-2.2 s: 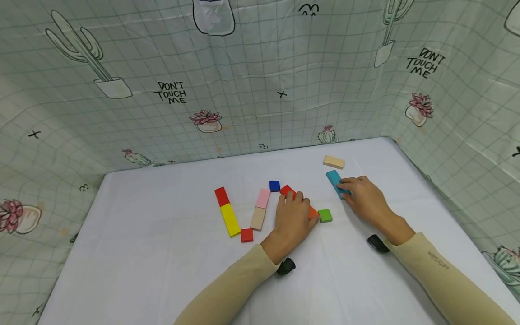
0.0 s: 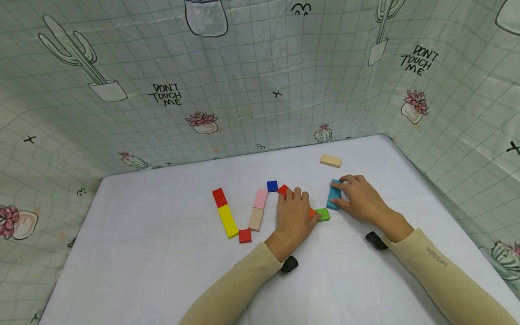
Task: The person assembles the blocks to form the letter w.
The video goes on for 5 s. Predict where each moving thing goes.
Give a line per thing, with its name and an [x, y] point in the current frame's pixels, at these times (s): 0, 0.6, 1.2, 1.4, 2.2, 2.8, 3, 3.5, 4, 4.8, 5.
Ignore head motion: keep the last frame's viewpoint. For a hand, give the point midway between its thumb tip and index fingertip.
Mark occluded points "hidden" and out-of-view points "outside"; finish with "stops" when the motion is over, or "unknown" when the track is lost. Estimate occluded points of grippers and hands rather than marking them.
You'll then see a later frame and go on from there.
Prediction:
plain wooden rectangular block: [331, 161] [331, 161] [331, 161] [331, 161] [331, 161] [330, 160] [331, 161] [333, 165] [333, 166] [339, 170] [341, 172]
left hand: [313, 205] [314, 205] [314, 205] [315, 206] [331, 210] stops
right hand: [332, 192] [333, 193] [333, 195] [334, 193] [339, 177] [336, 162] [333, 162] [336, 165] [332, 164] [340, 167] [342, 170]

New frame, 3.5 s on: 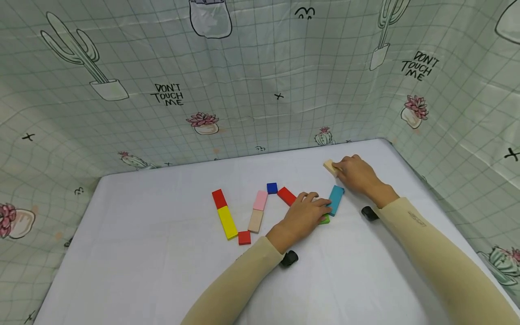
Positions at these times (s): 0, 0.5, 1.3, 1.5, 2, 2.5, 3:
plain wooden rectangular block: [333, 168] [333, 169] [339, 173] [341, 175] stops
right hand: [336, 168] [332, 167] [339, 170] [342, 172] [345, 176] stops

